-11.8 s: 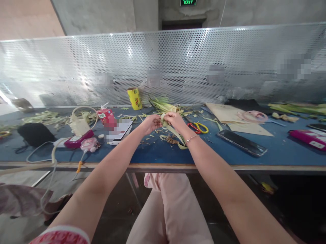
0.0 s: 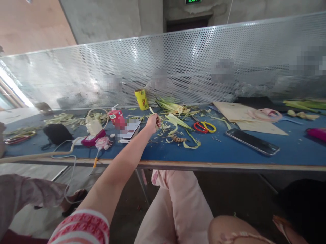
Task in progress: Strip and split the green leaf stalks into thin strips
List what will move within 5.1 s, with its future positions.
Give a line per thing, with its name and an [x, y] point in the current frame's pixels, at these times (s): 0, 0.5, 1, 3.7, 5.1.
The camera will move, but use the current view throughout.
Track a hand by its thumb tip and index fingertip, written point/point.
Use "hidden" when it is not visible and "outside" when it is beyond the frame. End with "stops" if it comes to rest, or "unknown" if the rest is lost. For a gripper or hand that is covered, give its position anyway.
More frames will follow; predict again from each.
pale green leaf strip: [156, 118] [157, 119] [155, 113] [176, 119] [167, 117]
left hand: [157, 114]/[157, 116] [158, 114]/[158, 117] [158, 111]/[159, 116] [169, 112]/[167, 107] [163, 113]/[161, 112]

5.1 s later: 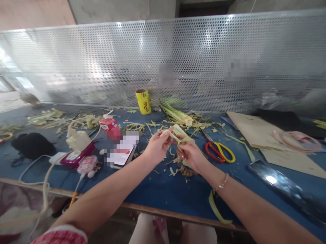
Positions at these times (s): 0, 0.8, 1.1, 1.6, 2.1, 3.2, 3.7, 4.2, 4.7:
pale green leaf strip: [175, 138] [172, 132] [179, 136] [180, 156] [176, 146] [176, 136] [176, 137] [171, 140] [171, 139]
left hand: [169, 132]/[167, 129] [176, 134]/[166, 122] [181, 140]/[181, 129] [174, 152]/[190, 146] [168, 144]/[179, 135] [173, 137]/[172, 133] [172, 137]/[174, 133] [174, 138]/[176, 130] [172, 137]/[175, 130]
right hand: [178, 144]/[175, 138] [172, 142]/[179, 148] stops

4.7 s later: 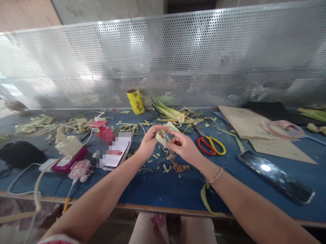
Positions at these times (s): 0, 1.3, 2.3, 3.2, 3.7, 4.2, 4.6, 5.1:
pale green leaf strip: [162, 138] [165, 139] [162, 152] [169, 143] [167, 146] [169, 141] [171, 141] [169, 145]
left hand: [163, 136]/[166, 129] [164, 132]/[161, 136] [169, 137]/[165, 136] [167, 137]/[162, 140] [164, 137]/[159, 140] [168, 145]/[165, 147] [173, 142]/[168, 150] [170, 138]/[169, 149]
right hand: [166, 143]/[165, 133] [172, 140]/[167, 141] [163, 152]/[161, 153] [171, 134]/[169, 140] [163, 149]/[165, 148] [170, 137]/[172, 139] [173, 133]/[167, 137] [172, 131]/[168, 135]

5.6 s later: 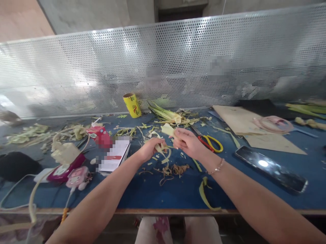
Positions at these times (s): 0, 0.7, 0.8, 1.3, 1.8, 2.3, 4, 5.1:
pale green leaf strip: [164, 142] [165, 146] [165, 146] [167, 139] [165, 137] [166, 136] [160, 133] [165, 130]
left hand: [165, 140]/[163, 147] [165, 141]/[166, 146] [164, 141]/[166, 145] [160, 142]/[162, 138] [162, 137]/[161, 132] [163, 136]/[165, 137] [154, 129]/[152, 133] [158, 128]/[153, 132]
right hand: [174, 130]/[174, 138] [164, 144]/[168, 144] [165, 144]/[170, 144] [169, 135]/[174, 135] [168, 137]/[169, 136] [168, 135]/[169, 134] unknown

